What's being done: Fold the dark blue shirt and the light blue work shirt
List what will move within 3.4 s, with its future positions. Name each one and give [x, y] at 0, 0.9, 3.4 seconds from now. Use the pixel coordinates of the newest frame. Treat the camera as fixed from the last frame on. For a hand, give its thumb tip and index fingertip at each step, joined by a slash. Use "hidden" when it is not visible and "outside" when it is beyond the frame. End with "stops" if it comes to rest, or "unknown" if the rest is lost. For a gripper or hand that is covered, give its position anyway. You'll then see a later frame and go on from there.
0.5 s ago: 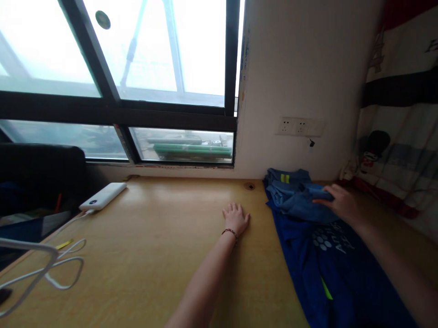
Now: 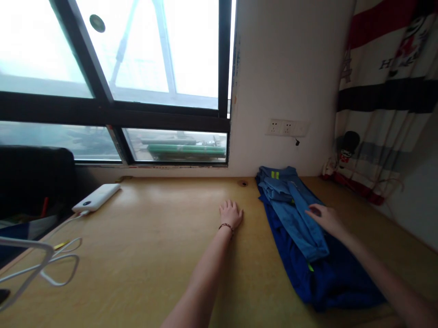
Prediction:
light blue work shirt: [294, 210] [309, 223] [309, 223]
right hand: [306, 213]/[307, 210] [383, 245]/[379, 234] [153, 269]/[161, 239]

